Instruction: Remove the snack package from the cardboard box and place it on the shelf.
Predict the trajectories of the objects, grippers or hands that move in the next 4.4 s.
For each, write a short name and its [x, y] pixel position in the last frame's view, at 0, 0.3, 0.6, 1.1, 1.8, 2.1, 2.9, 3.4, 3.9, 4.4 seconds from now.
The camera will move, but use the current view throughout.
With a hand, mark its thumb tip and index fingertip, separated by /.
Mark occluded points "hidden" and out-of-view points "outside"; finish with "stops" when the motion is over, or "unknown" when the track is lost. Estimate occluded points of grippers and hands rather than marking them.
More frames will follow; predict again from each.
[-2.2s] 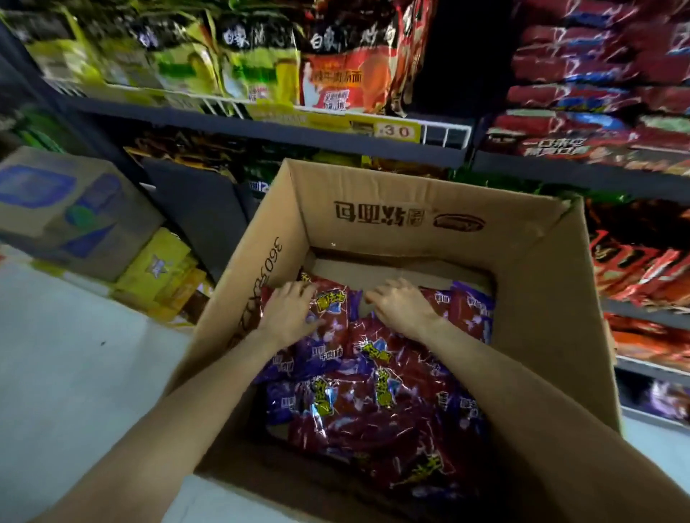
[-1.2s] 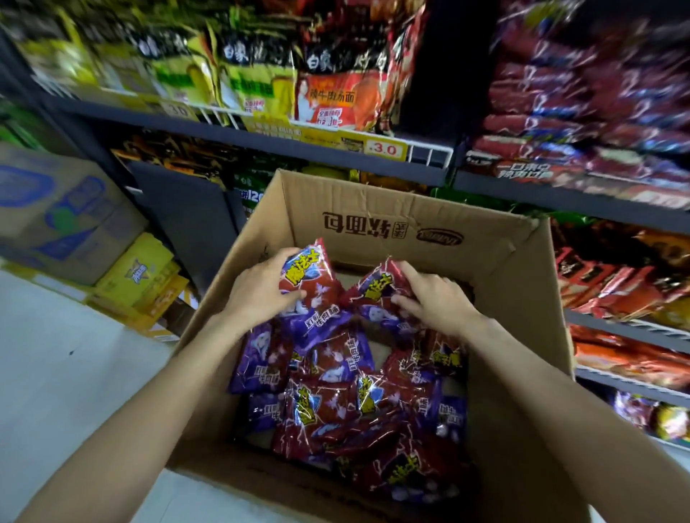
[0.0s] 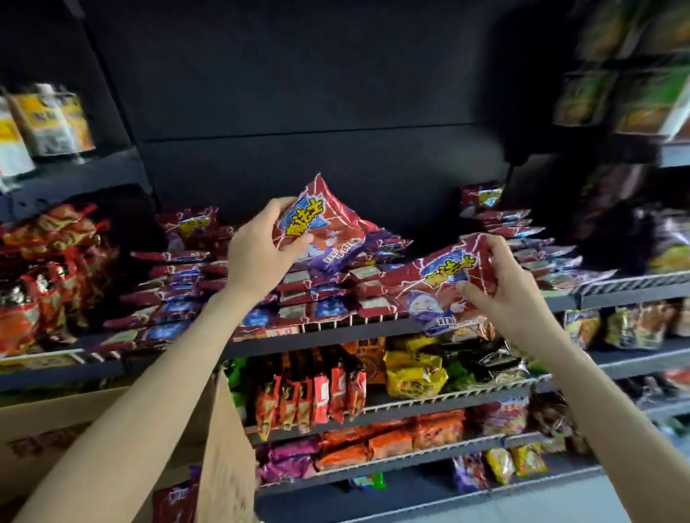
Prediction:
red and purple snack packet: [321, 229] [370, 196] [389, 196] [378, 232] [375, 225] [368, 224] stops
red and purple snack packet: [442, 285] [467, 247] [470, 213] [401, 175] [370, 212] stops
left hand: [312, 233]/[296, 201] [356, 199]/[346, 174] [381, 201]/[387, 181] [377, 231]/[379, 213] [365, 213]/[368, 208] [341, 239]/[341, 245] outside outside outside outside
right hand: [455, 283]/[464, 245] [479, 242]/[493, 220] [482, 206]/[501, 171] [407, 174]/[413, 162] [392, 204]/[390, 188] [382, 226]/[381, 224] outside outside outside outside

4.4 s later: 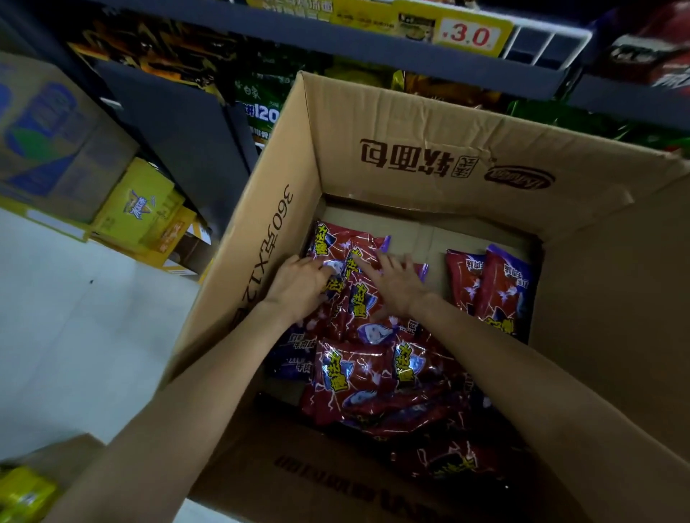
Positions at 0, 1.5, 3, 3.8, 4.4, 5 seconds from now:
bunch of red and purple snack packets: [307, 318] [324, 326] hidden hidden hidden hidden
bunch of red and purple snack packets: [377, 297] [391, 275] outside hidden outside outside
left hand: [330, 289]/[338, 260] [337, 329]/[349, 286] unknown
right hand: [369, 320]/[355, 251] [380, 272]/[414, 217] unknown

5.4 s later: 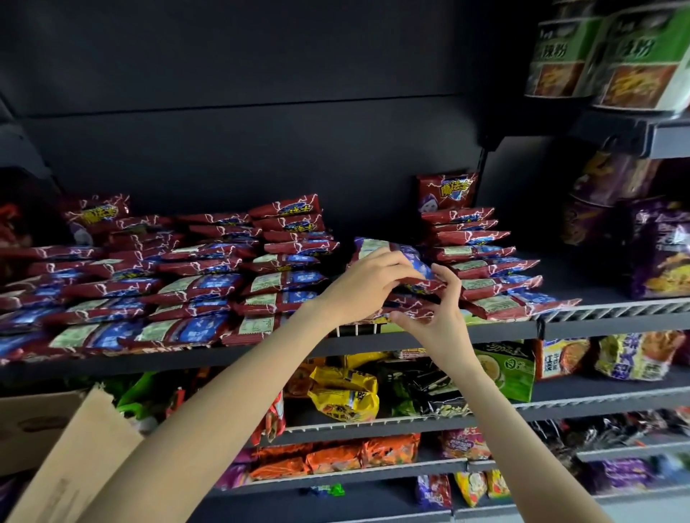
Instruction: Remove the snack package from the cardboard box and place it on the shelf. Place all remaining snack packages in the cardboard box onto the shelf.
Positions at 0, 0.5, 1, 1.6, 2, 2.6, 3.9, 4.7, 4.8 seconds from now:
bunch of red and purple snack packets: [395, 265] [364, 259] [359, 266] [349, 287] hidden hidden hidden hidden hidden
bunch of red and purple snack packets: [401, 308] [361, 301] [354, 304] [354, 304] hidden hidden hidden hidden hidden
left hand: [397, 277]/[420, 268] [353, 265]/[361, 250] [344, 267]/[349, 239] [163, 395]/[174, 390] outside outside outside outside outside
right hand: [391, 314]/[428, 265] [369, 306]/[379, 248] [369, 310]/[395, 247] [249, 393]/[246, 382] outside outside outside/[68, 490] outside outside

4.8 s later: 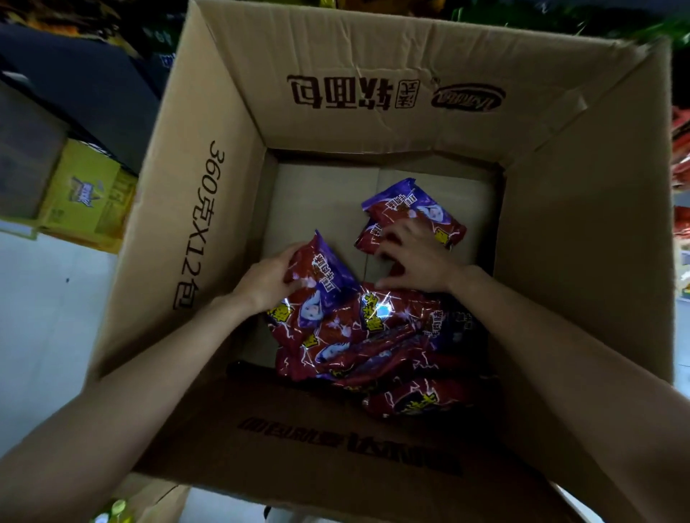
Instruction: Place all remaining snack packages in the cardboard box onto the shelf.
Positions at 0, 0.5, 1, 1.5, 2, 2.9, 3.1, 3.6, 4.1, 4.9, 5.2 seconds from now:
bunch of red and purple snack packets: [313, 286] [302, 289] [332, 282] [344, 259] [307, 238] [309, 240] [309, 240] [304, 210] [589, 144] hidden hidden
bunch of red and purple snack packets: [410, 219] [410, 219] [410, 219] [418, 213] [402, 218] [385, 245] [378, 253] [393, 237] outside hidden hidden
left hand: [311, 282]/[306, 239] [309, 289]/[301, 239] [305, 277]/[320, 229] [327, 269]/[307, 223] [285, 238]/[267, 199] [299, 238]/[302, 191] [307, 256]/[300, 194] [301, 228]/[289, 144] [542, 202]/outside unknown
right hand: [374, 285]/[375, 248] [379, 250]/[377, 239] [325, 265]/[315, 250] [367, 205]/[377, 181] [394, 237]/[398, 203] [378, 250]/[387, 190] [376, 265]/[380, 194] [392, 247]/[419, 157] outside unknown

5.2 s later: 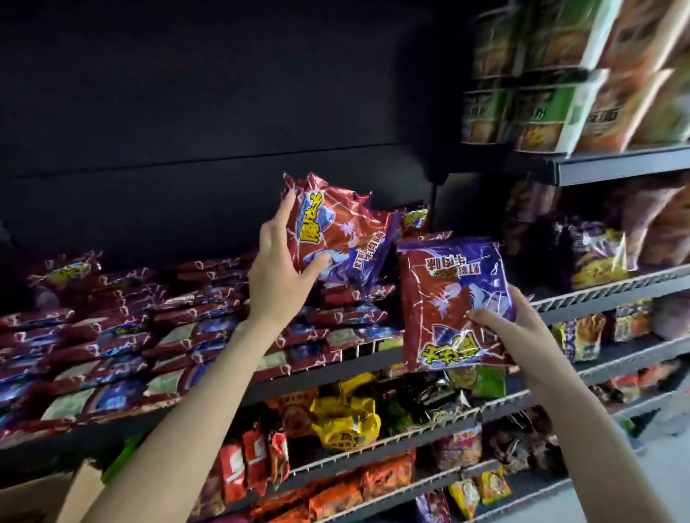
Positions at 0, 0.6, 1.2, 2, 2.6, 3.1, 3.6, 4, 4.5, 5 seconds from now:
bunch of red and purple snack packets: [337, 232] [364, 249] [354, 256] [348, 268] [352, 265] [362, 252] hidden hidden hidden hidden
bunch of red and purple snack packets: [455, 304] [445, 238] [367, 227] [345, 226] [325, 230] [360, 223] hidden hidden hidden hidden
left hand: [331, 249]/[289, 189] [337, 265]/[378, 235] [353, 274]/[354, 246] [336, 265]/[331, 251] [340, 263]/[342, 239] [321, 288]/[314, 281] outside outside outside outside
right hand: [468, 311]/[474, 285] [453, 243]/[469, 214] [346, 223]/[326, 217] [334, 240]/[331, 227] [334, 235]/[330, 218] [363, 272]/[352, 262] outside outside outside outside

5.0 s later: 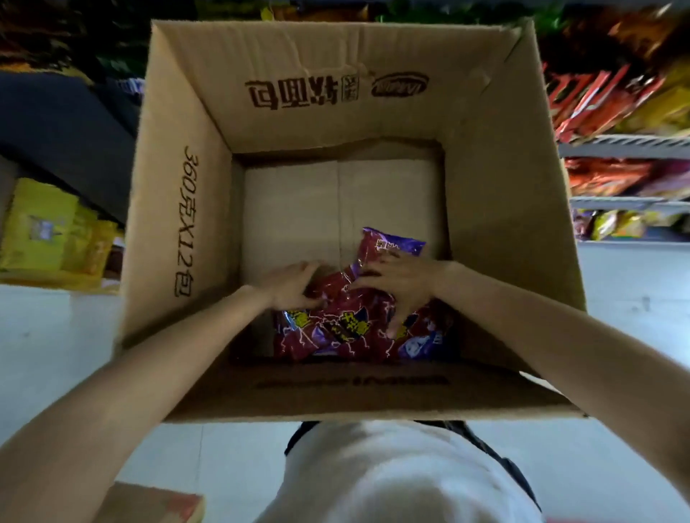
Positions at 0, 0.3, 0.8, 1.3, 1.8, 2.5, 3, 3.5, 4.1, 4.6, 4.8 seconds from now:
bunch of red and purple snack packets: [340, 313] [342, 308] [317, 259] [306, 261] [326, 255] [330, 253] [308, 224] [317, 121] outside outside outside
bunch of red and purple snack packets: [386, 253] [386, 253] [376, 238] [379, 238] [386, 252] [392, 266] [392, 221] [453, 135] outside outside outside
red and purple snack packet: [415, 332] [409, 328] [396, 300] [390, 306] [403, 318] [403, 318] [403, 318] [403, 318] [403, 318] hidden hidden
left hand: [328, 303]/[328, 261] [329, 296]/[341, 262] [303, 275]/[300, 228] [274, 248]/[265, 236] [323, 255]/[311, 227] [321, 252]/[316, 235] [299, 211]/[294, 193] [270, 66]/[265, 57] outside outside outside
right hand: [387, 332]/[349, 280] [392, 318]/[359, 274] [382, 265]/[391, 219] [384, 268]/[407, 245] [370, 212]/[373, 203] [378, 233]/[380, 210] [414, 196]/[420, 180] [567, 115]/[576, 114] outside outside outside

